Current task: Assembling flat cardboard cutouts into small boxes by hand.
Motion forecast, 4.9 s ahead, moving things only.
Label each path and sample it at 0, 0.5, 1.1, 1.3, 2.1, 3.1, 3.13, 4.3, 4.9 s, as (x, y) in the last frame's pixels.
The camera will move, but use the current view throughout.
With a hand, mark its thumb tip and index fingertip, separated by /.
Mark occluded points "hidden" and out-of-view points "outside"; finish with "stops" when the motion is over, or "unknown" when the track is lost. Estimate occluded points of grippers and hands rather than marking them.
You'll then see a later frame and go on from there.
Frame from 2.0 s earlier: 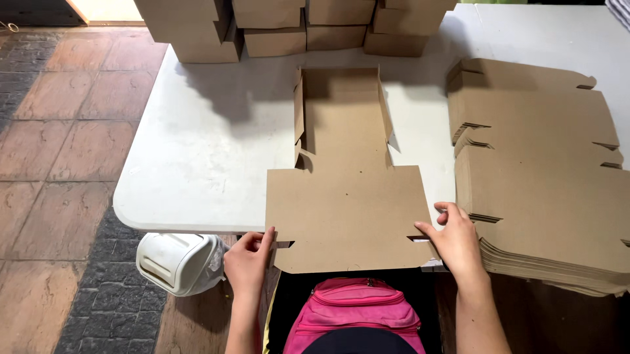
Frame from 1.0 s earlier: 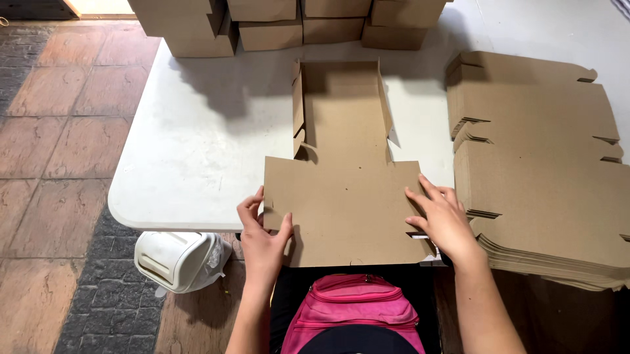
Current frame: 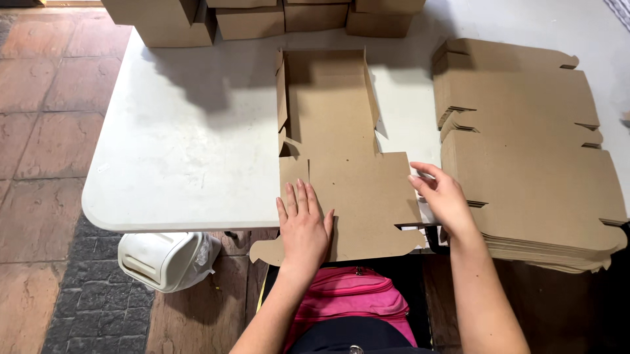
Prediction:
brown cardboard box cutout: (332, 157) (334, 158) (333, 157) (332, 156) (338, 151) (346, 150) (346, 150) (344, 134) (350, 137)
left hand: (333, 210)/(309, 186) (322, 208)/(310, 184) (321, 211)/(309, 185) (322, 212)/(310, 185) (279, 243)/(265, 246) (300, 242)/(307, 239) (300, 243)/(306, 240) (336, 238)/(348, 211) (341, 244)/(329, 195)
right hand: (411, 179)/(412, 165) (390, 190)/(416, 158) (331, 178)/(363, 161) (326, 186)/(362, 162) (407, 233)/(422, 230) (396, 235)/(390, 229) (395, 235)/(389, 230) (385, 198)/(390, 187) (366, 200)/(371, 200)

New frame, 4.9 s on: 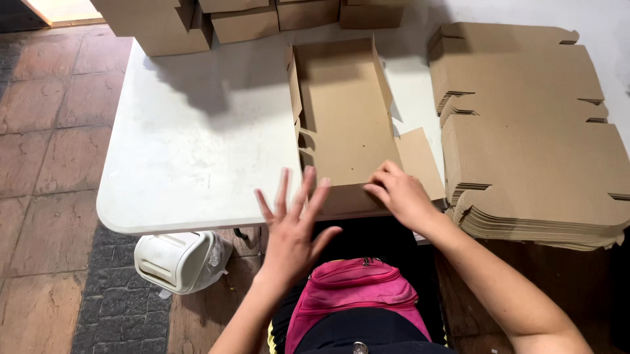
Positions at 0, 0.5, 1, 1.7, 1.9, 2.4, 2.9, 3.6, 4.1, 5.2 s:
brown cardboard box cutout: (346, 126) (374, 167) (335, 182) (376, 151) (376, 152) (378, 149) (361, 128) (360, 126) (357, 125) (286, 158)
left hand: (343, 229)/(327, 181) (224, 208)/(196, 154) (236, 249)/(218, 251) (371, 272)/(381, 250) (319, 238)/(337, 219) (334, 235)/(333, 232) (335, 200)/(333, 199) (359, 236)/(372, 208) (281, 180)/(316, 153) (344, 190)/(340, 189)
right hand: (366, 186)/(371, 187) (525, 150)/(504, 148) (552, 105)/(549, 92) (399, 262)/(411, 233) (434, 252)/(428, 226) (424, 232)/(410, 208) (417, 209)/(421, 204) (411, 198)/(417, 178) (400, 211)/(399, 201) (410, 204)/(407, 199)

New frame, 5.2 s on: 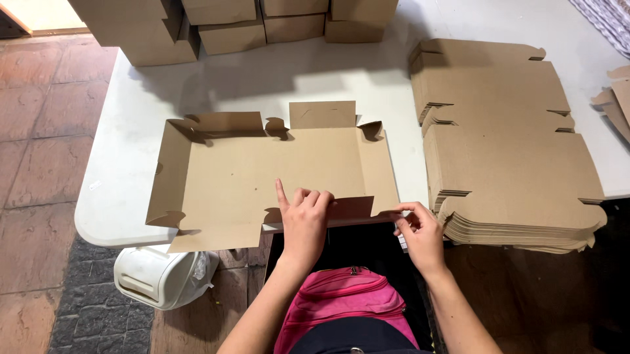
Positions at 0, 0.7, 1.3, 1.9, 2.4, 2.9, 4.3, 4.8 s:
brown cardboard box cutout: (276, 172) (274, 167) (271, 166) (276, 169) (398, 206) (447, 123) (426, 135) (422, 144)
left hand: (333, 203)/(329, 203) (352, 206)/(347, 209) (350, 203)/(349, 206) (350, 226)/(352, 225) (379, 295)/(389, 297) (375, 217)/(364, 177) (325, 205)/(328, 206) (339, 198)/(341, 204)
right hand: (398, 217)/(395, 211) (381, 213)/(379, 209) (365, 208)/(378, 211) (446, 181)/(410, 181) (484, 189)/(454, 166) (462, 196)/(492, 168) (369, 193)/(368, 193) (355, 195)/(349, 187)

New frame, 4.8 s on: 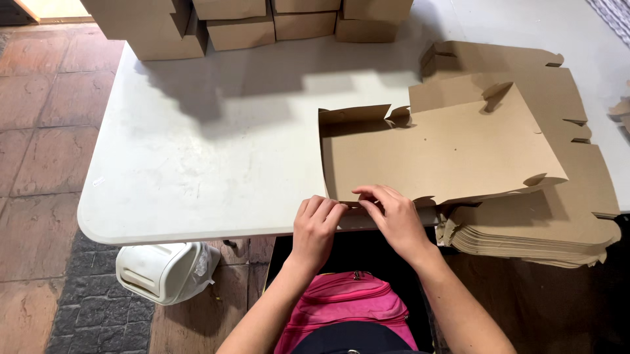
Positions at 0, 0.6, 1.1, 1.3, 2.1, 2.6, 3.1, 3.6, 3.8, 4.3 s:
brown cardboard box cutout: (431, 152) (404, 154) (346, 165) (321, 161) (312, 152) (307, 151) (304, 155) (349, 212) (371, 199) (431, 146)
left hand: (343, 205)/(345, 210) (307, 199)/(309, 203) (246, 206)/(244, 204) (240, 200)/(238, 194) (372, 193)/(363, 194) (373, 197)/(364, 196) (370, 198)/(362, 202) (362, 289)/(369, 296) (346, 277)/(358, 264) (395, 240)/(392, 196)
right hand: (360, 201)/(354, 193) (384, 205)/(383, 197) (452, 217)/(468, 198) (423, 215)/(427, 208) (414, 208)/(414, 205) (386, 199)/(385, 198) (472, 182)/(461, 173) (427, 191)/(395, 192) (467, 197)/(453, 168) (452, 206)/(477, 189)

